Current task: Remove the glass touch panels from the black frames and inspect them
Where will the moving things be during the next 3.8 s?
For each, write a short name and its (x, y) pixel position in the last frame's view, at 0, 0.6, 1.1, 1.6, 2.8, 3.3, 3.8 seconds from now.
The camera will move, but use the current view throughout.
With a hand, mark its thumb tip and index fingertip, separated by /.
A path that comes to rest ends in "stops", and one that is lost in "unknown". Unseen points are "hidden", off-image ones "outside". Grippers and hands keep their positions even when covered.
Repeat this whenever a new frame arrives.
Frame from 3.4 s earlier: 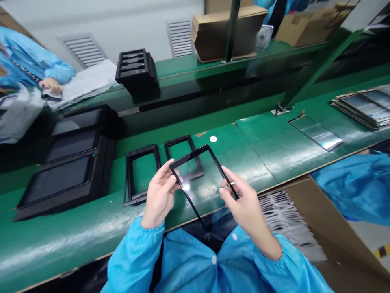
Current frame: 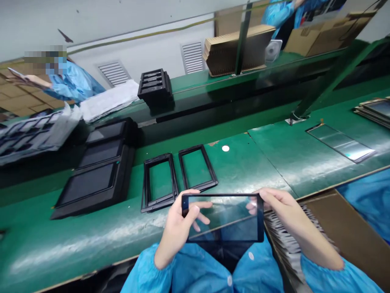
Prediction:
glass touch panel in black frame: (223, 218) (222, 218) (220, 226) (226, 233) (229, 215) (219, 233) (176, 227)
left hand: (199, 202)/(196, 193) (197, 204)/(193, 195) (222, 206)/(230, 204) (214, 203)/(222, 200) (198, 204)/(193, 190) (217, 210)/(225, 206) (166, 198)/(168, 186)
right hand: (257, 189)/(250, 203) (255, 193)/(248, 193) (245, 203)/(242, 200) (245, 191)/(234, 192) (258, 195)/(252, 190) (245, 206)/(242, 200) (217, 197)/(197, 196)

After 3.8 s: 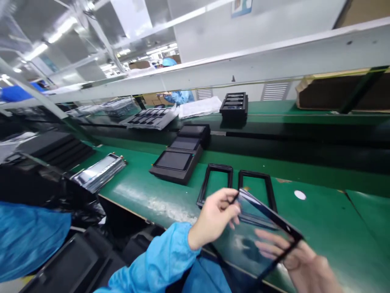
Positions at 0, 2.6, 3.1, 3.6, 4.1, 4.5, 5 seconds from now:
glass touch panel in black frame: (253, 240) (174, 158) stops
glass touch panel: hidden outside (307, 290) (311, 281) (308, 281) (308, 278) outside
black plastic frame: (257, 195) (276, 224) (288, 252) (298, 277) (295, 282) (297, 281) outside
left hand: (243, 206)/(243, 196) (259, 191)/(259, 176) (266, 226)/(267, 208) (276, 235)/(273, 216) (274, 232)/(269, 214) (274, 232)/(269, 215) (279, 256)/(276, 237)
right hand: (298, 244)/(263, 223) outside (322, 290)/(333, 268) (324, 292)/(336, 270) (323, 291)/(331, 266) (324, 292)/(334, 269) (351, 275)/(334, 266)

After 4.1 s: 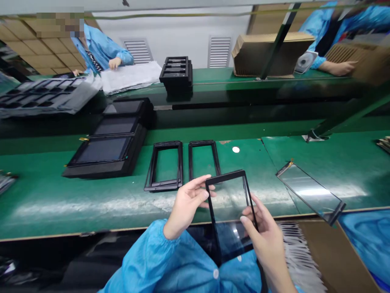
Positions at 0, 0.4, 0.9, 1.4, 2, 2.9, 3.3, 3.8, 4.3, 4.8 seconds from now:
glass touch panel: (232, 215) (232, 213) (232, 231) (230, 231) (227, 218) (228, 223) (224, 230) (228, 231) (235, 239) (232, 219)
black plastic frame: (230, 216) (231, 215) (232, 231) (230, 231) (227, 218) (228, 223) (224, 230) (228, 231) (235, 239) (232, 219)
left hand: (211, 190)/(209, 176) (211, 190)/(209, 177) (215, 207)/(215, 193) (227, 219)/(234, 195) (209, 195)/(203, 187) (227, 204)/(231, 201) (230, 206)/(240, 205) (221, 200)/(225, 199) (228, 225)/(235, 202) (208, 199)/(204, 185)
right hand: (244, 213)/(250, 194) (245, 213)/(250, 196) (255, 196)/(248, 195) (235, 201)/(229, 190) (268, 196)/(259, 211) (254, 208)/(253, 203) (244, 210)/(235, 197) (254, 197)/(246, 208) (240, 202)/(235, 204) (265, 204)/(260, 199)

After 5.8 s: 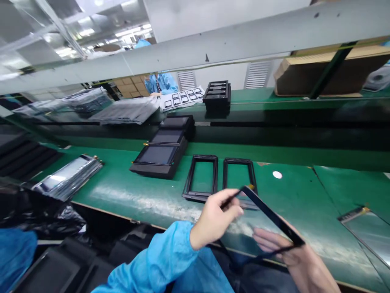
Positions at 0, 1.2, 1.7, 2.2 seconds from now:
glass touch panel: (256, 230) (169, 135) stops
black plastic frame: (256, 230) (169, 135) stops
black plastic frame: (239, 181) (239, 181) (239, 181) (253, 189)
glass touch panel: (372, 236) (372, 236) (379, 257) (388, 282)
left hand: (248, 209)/(248, 199) (166, 131)/(163, 128) (234, 159)/(232, 156) (243, 161)/(241, 152)
right hand: (291, 253)/(269, 217) (276, 229)/(272, 217) unknown

